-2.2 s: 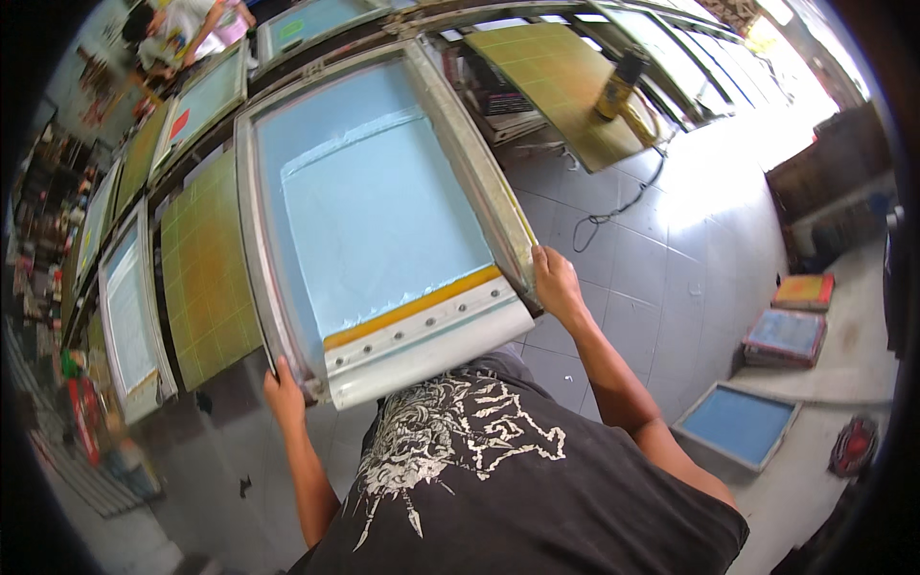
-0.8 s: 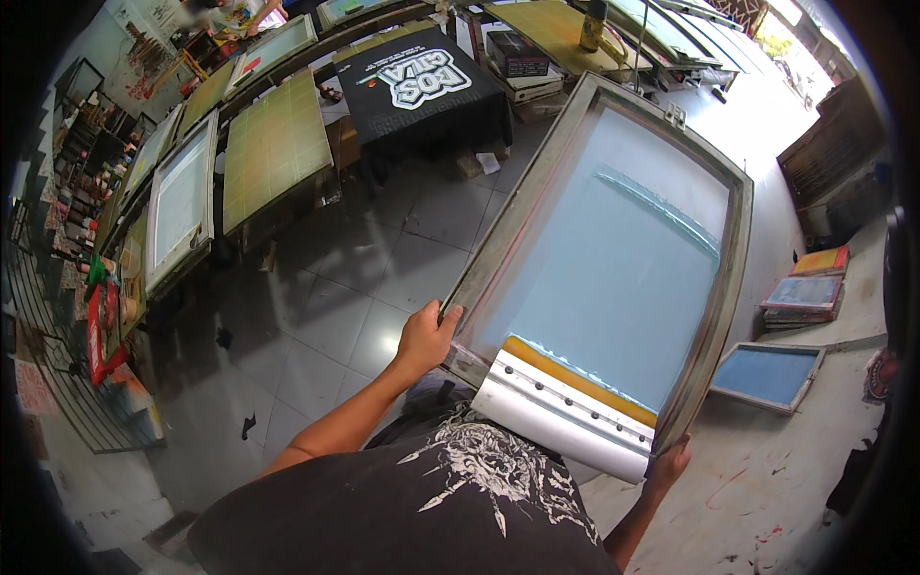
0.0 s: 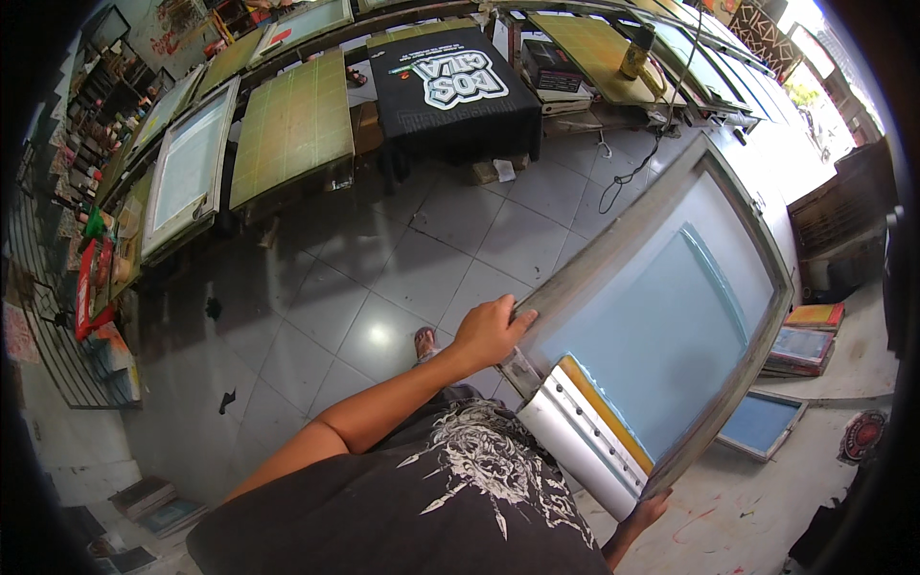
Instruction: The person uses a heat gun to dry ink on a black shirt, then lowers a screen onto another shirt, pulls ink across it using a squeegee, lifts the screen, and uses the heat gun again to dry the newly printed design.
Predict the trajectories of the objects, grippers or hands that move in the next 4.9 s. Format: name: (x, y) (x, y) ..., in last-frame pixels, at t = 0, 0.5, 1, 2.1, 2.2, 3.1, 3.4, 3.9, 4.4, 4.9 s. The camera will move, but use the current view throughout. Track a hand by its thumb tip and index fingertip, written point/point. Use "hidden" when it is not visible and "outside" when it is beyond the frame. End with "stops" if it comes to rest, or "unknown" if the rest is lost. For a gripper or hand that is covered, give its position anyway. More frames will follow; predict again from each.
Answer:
large metal-framed screen with light blue ink: (670, 323) (681, 335) (741, 321) (832, 206) (831, 197) (803, 136) (801, 133) (800, 133) (825, 138) (819, 137)
wide metal squeegee with yellow blade: (589, 436) (590, 440) (662, 406) (811, 280) (817, 269) (814, 192) (810, 185) (809, 184) (832, 177) (832, 181)
left hand: (535, 314)/(508, 320) (592, 274)/(569, 274) (689, 264)/(670, 262) (800, 200)/(786, 202) (804, 199)/(791, 203) (811, 171)/(802, 177) (808, 167)/(799, 171) (807, 167)/(796, 168) (835, 183)/(818, 175) (803, 309)/(793, 307)
right hand: (669, 488)/(658, 478) (635, 519)/(622, 509) (686, 491)/(671, 488) (846, 312)/(837, 315) (852, 286)/(844, 293) (830, 174)/(828, 184) (826, 170)/(823, 181) (825, 171)/(822, 179) (830, 170)/(828, 166) (835, 250)/(828, 251)

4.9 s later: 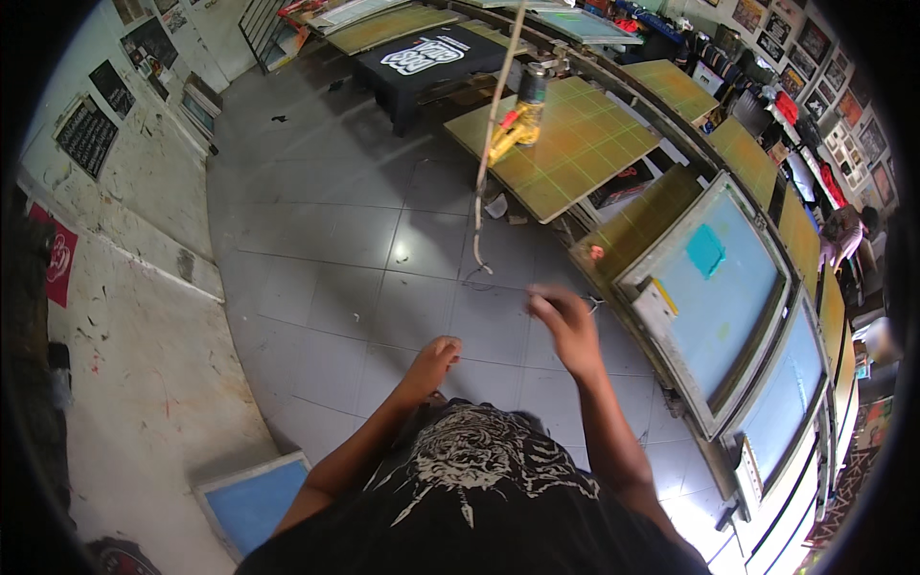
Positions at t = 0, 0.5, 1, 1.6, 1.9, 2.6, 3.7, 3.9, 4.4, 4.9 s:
yellow and black heat gun: (525, 112) (525, 112) (551, 137) (459, 115) (421, 67) (418, 58) (420, 39) (424, 25) (441, 14) (424, 16)
left hand: (456, 347)/(462, 347) (278, 360)/(279, 361) (294, 324)/(291, 330) (391, 84)/(412, 83) (394, 74)/(424, 82) (413, 56)/(422, 70) (372, 50)/(380, 55) (364, 58)/(367, 54) (374, 63)/(376, 56) (378, 64)/(381, 55)
right hand: (537, 302)/(530, 296) (465, 141)/(502, 117) (549, 163)/(566, 167) (471, 134)/(479, 138) (437, 98)/(446, 113) (410, 105)/(432, 96) (415, 58)/(432, 56) (421, 37)/(436, 41) (437, 18)/(458, 23) (424, 18)/(443, 21)

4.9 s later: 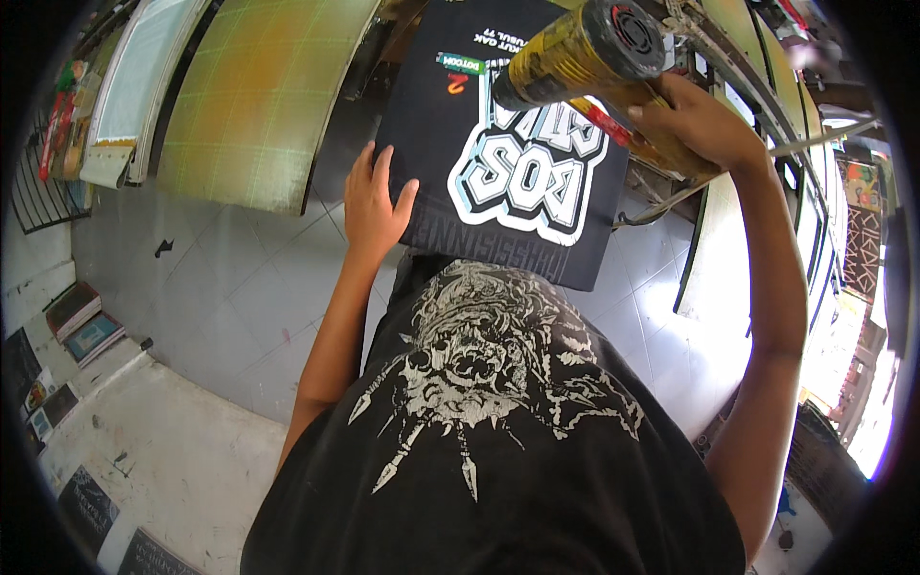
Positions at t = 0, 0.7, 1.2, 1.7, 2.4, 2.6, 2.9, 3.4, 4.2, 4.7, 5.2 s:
yellow and black heat gun: (582, 63) (542, 142) (528, 150) (526, 178) (527, 183) (530, 161) (537, 159) (534, 165) (544, 139) (541, 119) (539, 111)
left hand: (413, 181)/(388, 149) (396, 179)/(389, 152) (391, 196)/(382, 166) (389, 203)/(380, 174) (393, 200)/(381, 173) stops
right hand: (638, 115)/(630, 79) (598, 204)/(588, 167) (583, 218)/(570, 173) (590, 229)/(571, 191) (586, 236)/(575, 202) (582, 232)/(572, 195) (585, 234)/(578, 197) (582, 228)/(577, 191) (583, 209)/(577, 171) (592, 175)/(581, 140) (595, 168)/(584, 129)

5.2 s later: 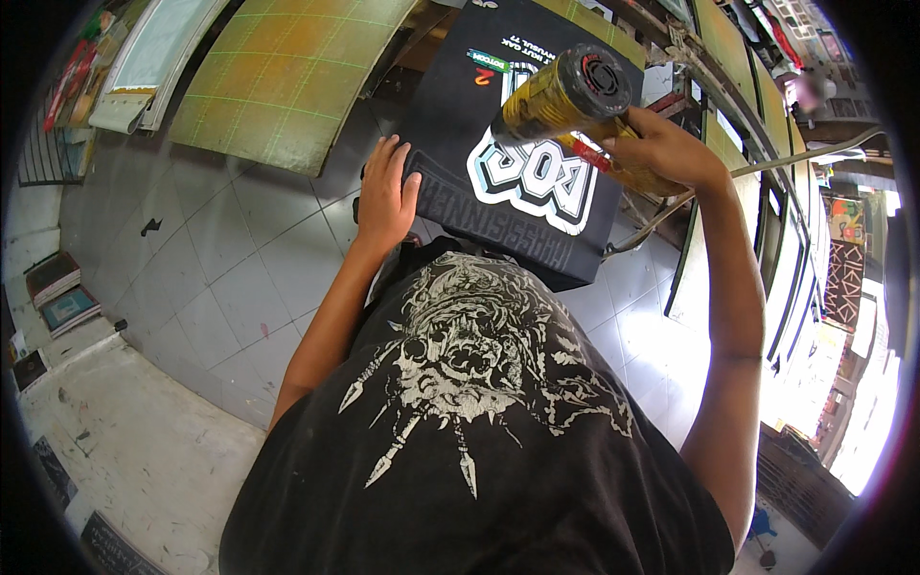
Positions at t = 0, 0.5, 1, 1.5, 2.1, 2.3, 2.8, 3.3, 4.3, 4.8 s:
yellow and black heat gun: (563, 98) (568, 86) (574, 66) (576, 33) (569, 21) (567, 25) (568, 30) (572, 54) (573, 105) (576, 122)
right hand: (611, 147)/(600, 120) (617, 129)/(601, 105) (622, 106)/(609, 85) (615, 74)/(608, 52) (606, 60)/(599, 43) (606, 59)/(598, 42) (609, 64)/(598, 47) (615, 86)/(603, 66) (622, 151)/(607, 126) (625, 171)/(609, 141)

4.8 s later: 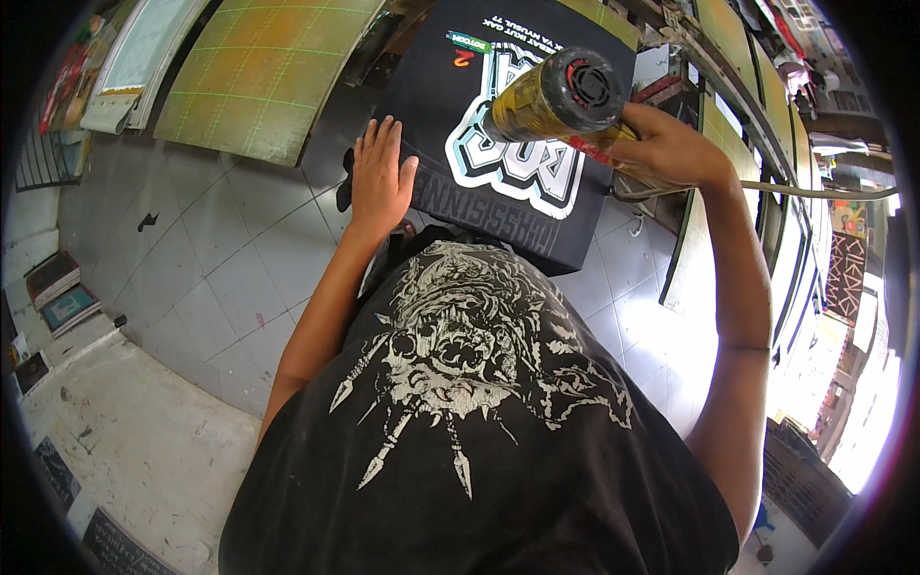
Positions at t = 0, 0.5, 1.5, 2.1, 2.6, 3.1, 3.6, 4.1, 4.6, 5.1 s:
yellow and black heat gun: (555, 99) (564, 89) (572, 105) (592, 118) (602, 122) (616, 135) (625, 149) (638, 151) (637, 155) (635, 178)
right hand: (609, 150)/(592, 119) (610, 144)/(597, 113) (614, 158)/(607, 130) (632, 170)/(622, 141) (640, 175)/(628, 146) (655, 190)/(646, 164) (661, 198)/(652, 172) (672, 201)/(662, 171) (673, 210)/(659, 184) (674, 231)/(663, 208)

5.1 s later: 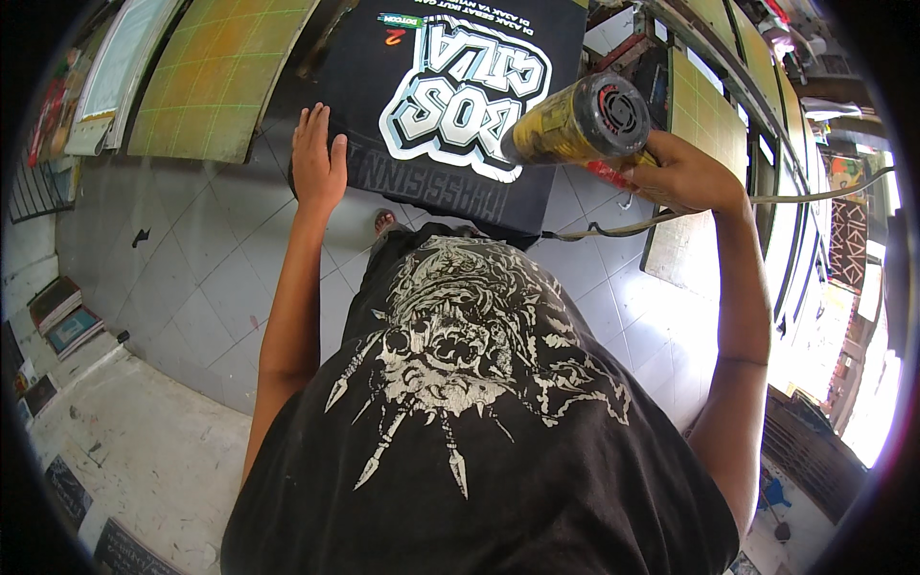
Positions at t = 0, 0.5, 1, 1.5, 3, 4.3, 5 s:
yellow and black heat gun: (575, 124) (548, 128) (538, 111) (465, 102) (515, 111) (582, 142) (562, 73)
left hand: (342, 135)/(325, 107) (342, 135)/(328, 107) (343, 134)/(328, 106) (328, 135)/(321, 107) stops
right hand: (627, 176)/(616, 154) (606, 177)/(591, 155) (597, 161)/(582, 135) (529, 151)/(512, 127) (578, 162)/(560, 136) (636, 194)/(619, 167) (607, 129)/(594, 98)

